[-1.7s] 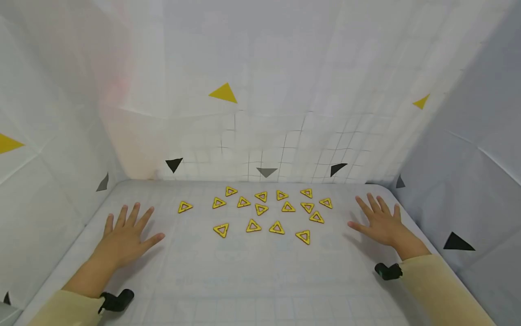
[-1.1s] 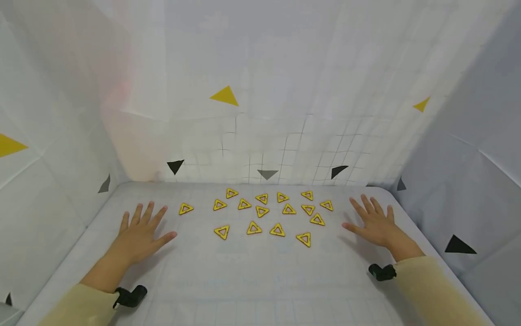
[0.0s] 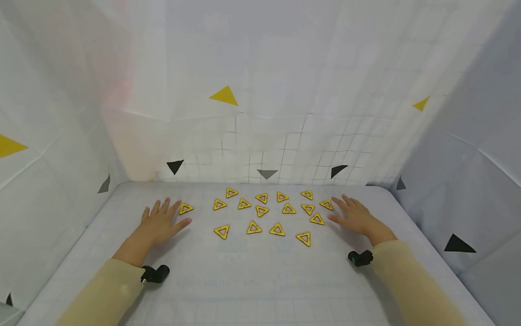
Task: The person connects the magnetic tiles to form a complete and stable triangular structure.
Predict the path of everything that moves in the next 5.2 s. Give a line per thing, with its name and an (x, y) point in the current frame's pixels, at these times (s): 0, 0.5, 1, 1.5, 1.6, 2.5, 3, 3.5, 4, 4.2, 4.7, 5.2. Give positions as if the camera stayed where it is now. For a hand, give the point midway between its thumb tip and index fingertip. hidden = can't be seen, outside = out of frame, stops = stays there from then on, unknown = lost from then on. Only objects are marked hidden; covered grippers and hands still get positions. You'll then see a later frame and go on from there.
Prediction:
yellow and red triangular magnetic tile: (186, 209) (186, 209) (186, 208) (186, 208) (186, 209) (184, 217) (185, 227) (198, 237) (221, 249) (231, 254) (246, 263) (249, 263)
yellow and red triangular magnetic tile: (327, 205) (327, 205) (326, 204) (326, 203) (326, 205) (332, 212) (332, 222) (324, 231) (310, 242) (302, 248) (289, 260) (282, 262)
left hand: (190, 210) (190, 207) (191, 207) (191, 207) (192, 209) (191, 220) (192, 230) (205, 240) (229, 252) (237, 257) (253, 266) (257, 265)
right hand: (336, 207) (335, 205) (333, 204) (332, 203) (332, 204) (337, 214) (336, 224) (328, 233) (313, 244) (306, 251) (291, 263) (284, 262)

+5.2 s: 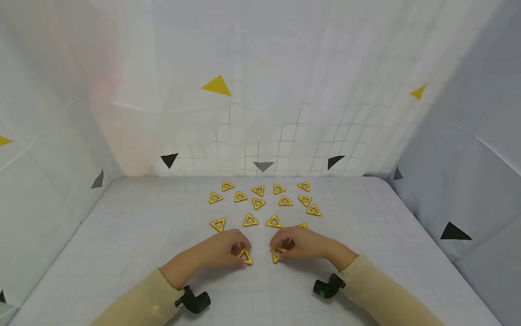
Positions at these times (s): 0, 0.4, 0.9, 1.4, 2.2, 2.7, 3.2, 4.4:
yellow and red triangular magnetic tile: (278, 254) (277, 252) (272, 251) (269, 253) stops
left hand: (254, 258) (254, 255) (255, 255) (259, 256) (260, 256) (260, 256) (259, 256) (229, 230)

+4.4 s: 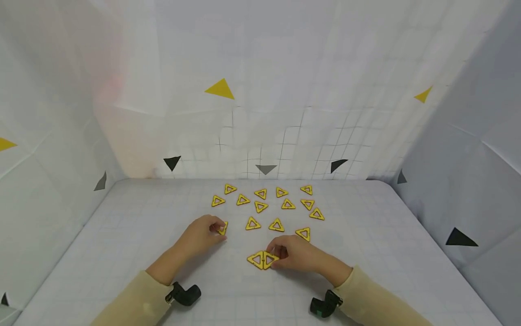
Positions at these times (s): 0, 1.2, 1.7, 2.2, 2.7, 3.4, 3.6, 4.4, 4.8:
yellow and red triangular magnetic tile: (221, 228) (220, 230) (222, 238) (228, 248) (237, 257) (244, 259) stops
left hand: (231, 233) (231, 232) (233, 241) (236, 251) (245, 260) (251, 261) stops

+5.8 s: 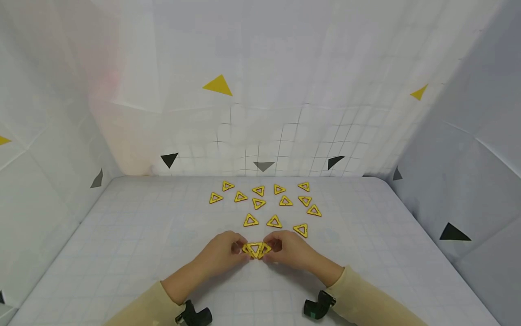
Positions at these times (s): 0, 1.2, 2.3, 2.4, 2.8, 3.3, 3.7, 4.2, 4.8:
right hand: (269, 251) (266, 247) (264, 246) (264, 246) (264, 247) (265, 246) (277, 236) (299, 227) (304, 231)

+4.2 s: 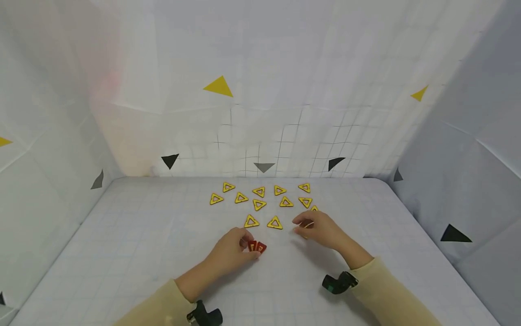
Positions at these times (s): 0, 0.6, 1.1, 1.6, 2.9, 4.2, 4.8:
yellow and red triangular magnetic tile: (302, 231) (301, 231) (304, 233) (304, 234) (284, 246) (269, 247) (268, 248)
right hand: (300, 228) (305, 232) (305, 235) (306, 236) (288, 246) (272, 250) (271, 250)

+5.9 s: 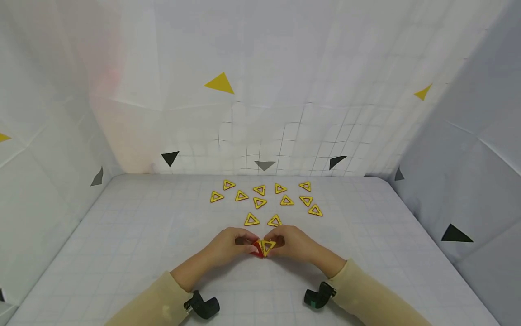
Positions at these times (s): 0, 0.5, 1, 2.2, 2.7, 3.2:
right hand: (271, 248) (269, 249) (267, 248) (265, 249) (271, 247) (284, 237)

